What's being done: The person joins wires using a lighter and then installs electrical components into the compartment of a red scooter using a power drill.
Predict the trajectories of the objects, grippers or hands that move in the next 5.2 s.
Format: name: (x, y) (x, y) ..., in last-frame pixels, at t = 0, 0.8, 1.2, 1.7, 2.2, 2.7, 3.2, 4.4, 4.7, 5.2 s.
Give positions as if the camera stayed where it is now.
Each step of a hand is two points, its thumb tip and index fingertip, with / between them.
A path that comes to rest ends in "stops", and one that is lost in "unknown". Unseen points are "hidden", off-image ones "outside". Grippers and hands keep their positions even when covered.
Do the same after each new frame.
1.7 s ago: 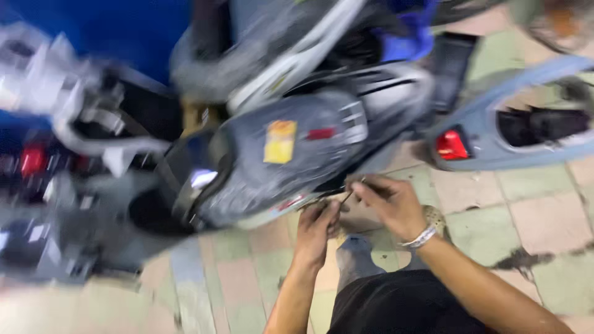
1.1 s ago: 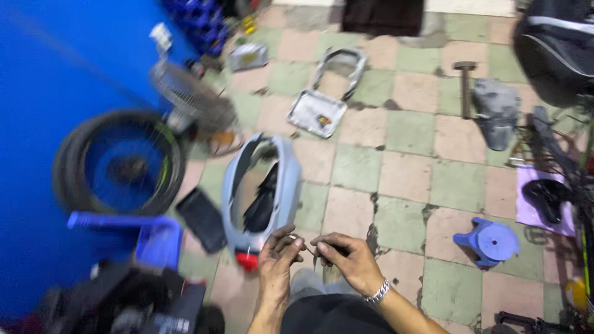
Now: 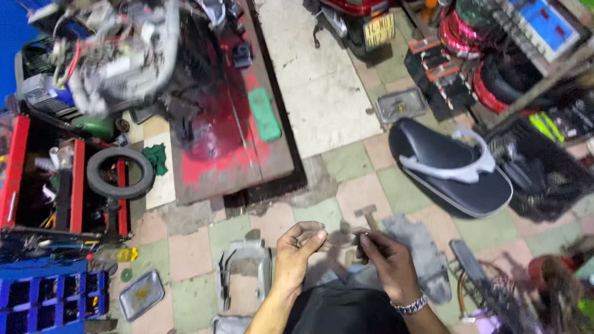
short black wire: (343, 238) outside outside outside outside outside outside hidden hidden hidden
left hand: (323, 235)/(322, 228) outside outside outside outside outside outside outside outside outside
right hand: (362, 239)/(355, 233) outside outside outside outside outside outside outside stops

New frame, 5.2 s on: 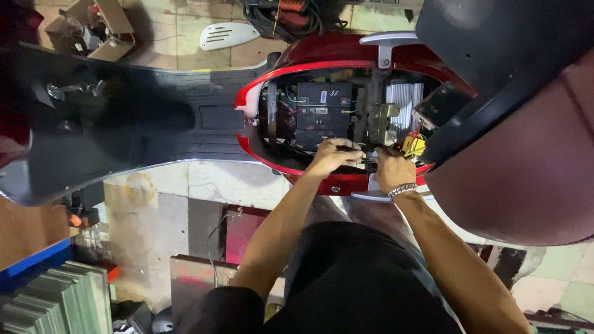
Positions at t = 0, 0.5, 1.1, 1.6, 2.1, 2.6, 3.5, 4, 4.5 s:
maroon scooter seat: (522, 162) (522, 162) (522, 162) (522, 162) (522, 162) (522, 162) (532, 150) (547, 126) (581, 133)
gray under-seat storage bucket: (497, 46) (497, 46) (497, 46) (497, 46) (497, 46) (497, 46) (499, 27) outside outside
left hand: (359, 153)/(359, 150) (362, 153)/(360, 143) (363, 154)/(359, 143) (362, 157)/(356, 147) (362, 158)/(356, 146) (368, 153)/(366, 141) (414, 161)/(408, 160) unknown
right hand: (375, 163)/(377, 150) (376, 165)/(375, 149) (377, 165)/(377, 150) (377, 164)/(375, 149) (375, 173)/(375, 151) (378, 173)/(381, 156) (488, 189)/(492, 176) outside/(568, 76) outside/(564, 90)

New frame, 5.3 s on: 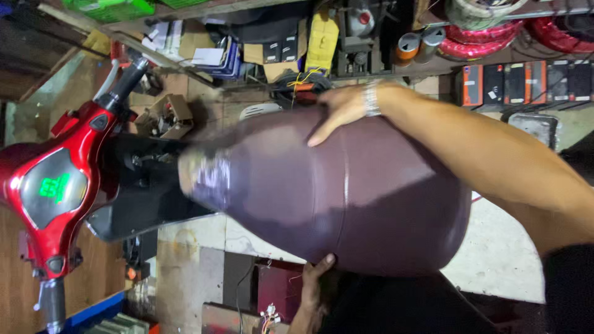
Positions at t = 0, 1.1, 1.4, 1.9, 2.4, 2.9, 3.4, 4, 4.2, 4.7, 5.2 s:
maroon scooter seat: (334, 190) (332, 170) (248, 164) (164, 184) (210, 175) (242, 175) (250, 179) (238, 178) (217, 188) (153, 189) (140, 191)
gray under-seat storage bucket: hidden (435, 154) (389, 161) (351, 173) (360, 165) (358, 164) (356, 163) (369, 165) (362, 163) (344, 166) (341, 171)
left hand: (334, 256)/(324, 235) (308, 240)/(306, 258) (295, 224)/(255, 183) (294, 198)/(276, 169) (353, 226)/(350, 209) (357, 222)/(354, 211) (356, 219)/(353, 210) (368, 224)/(371, 216) (379, 219)/(366, 204) (360, 157)/(345, 147) (361, 151)/(346, 141)
right hand: (318, 145)/(325, 99) (422, 191)/(438, 175) (347, 254)/(333, 235) (401, 203)/(438, 182) (404, 219)/(406, 208) (349, 226)/(356, 208) (368, 197)/(356, 189) (434, 200)/(430, 193) (433, 179)/(456, 164) (414, 174)/(434, 166) (416, 175)/(437, 172)

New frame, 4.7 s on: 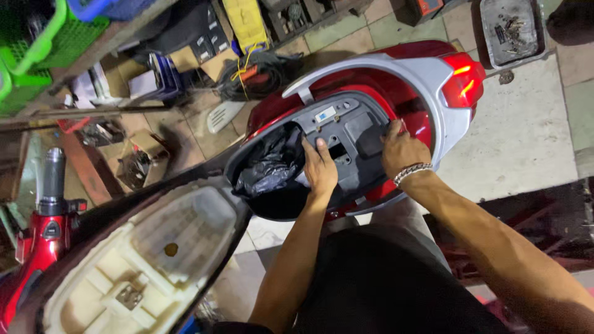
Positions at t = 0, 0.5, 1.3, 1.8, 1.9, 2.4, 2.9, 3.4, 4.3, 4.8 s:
maroon scooter seat: (135, 269) (128, 272) (98, 259) (159, 299) (163, 302) (145, 262) (133, 262) stops
gray under-seat storage bucket: (311, 156) (309, 161) (325, 150) (322, 158) (316, 155) (323, 153) (310, 163) (317, 159) (313, 154) (313, 154)
black plastic bag: (269, 167) (269, 167) (269, 167) (269, 167) (269, 167) (269, 167) (269, 167) (269, 167) (331, 149) (311, 172)
left hand: (318, 147)/(302, 139) (316, 141)/(300, 133) outside outside outside (132, 332)/outside (282, 198)/(276, 186) (298, 201)/(293, 195) (266, 254)/(265, 249) (277, 152)/(277, 153)
right hand: (380, 141)/(398, 122) (383, 141)/(404, 126) (390, 134)/(413, 122) (312, 158)/(313, 129) (249, 179)/(242, 157) (226, 171)/(224, 157) (362, 137)/(385, 110) (349, 165)/(357, 129) (338, 175)/(331, 156) (317, 194)/(319, 170)

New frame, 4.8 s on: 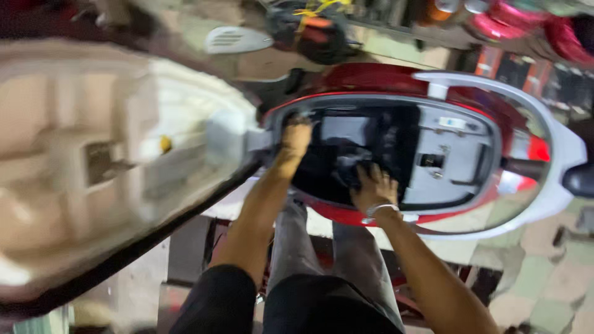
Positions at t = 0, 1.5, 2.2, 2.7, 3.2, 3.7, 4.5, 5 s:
black plastic bag: (355, 165) (375, 176) stops
left hand: (306, 122)/(305, 122) (423, 171)/(418, 160) (427, 172)/(425, 163) (432, 180)/(440, 161) (426, 176)/(427, 167) (448, 187)/(452, 170) (430, 173)/(417, 160) (425, 177)/(422, 169)
right hand: (352, 192)/(364, 168) (372, 234)/(377, 207) (373, 235)/(376, 207) (377, 235)/(382, 211) stops

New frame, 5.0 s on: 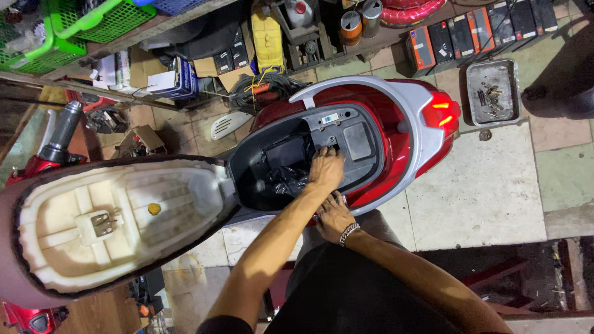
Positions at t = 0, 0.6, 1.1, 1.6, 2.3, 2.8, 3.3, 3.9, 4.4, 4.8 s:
maroon scooter seat: (113, 223) (113, 223) (113, 223) (113, 223) hidden hidden hidden (123, 217) (302, 171) (284, 175)
left hand: (340, 165)/(338, 159) (339, 157)/(338, 153) (340, 161)/(339, 164) (338, 162)/(339, 156) (348, 150)/(341, 151) (346, 157)/(343, 151) (315, 170)/(310, 166) (190, 265)/(160, 262) (207, 279)/(200, 266) outside
right hand: (319, 226)/(316, 204) (318, 221)/(316, 200) (317, 221)/(315, 201) (316, 225)/(315, 203) (312, 202)/(319, 180) (310, 198)/(320, 181) (287, 216)/(295, 202) (203, 287)/(188, 255) (313, 225)/(319, 206) (233, 234)/(242, 216)

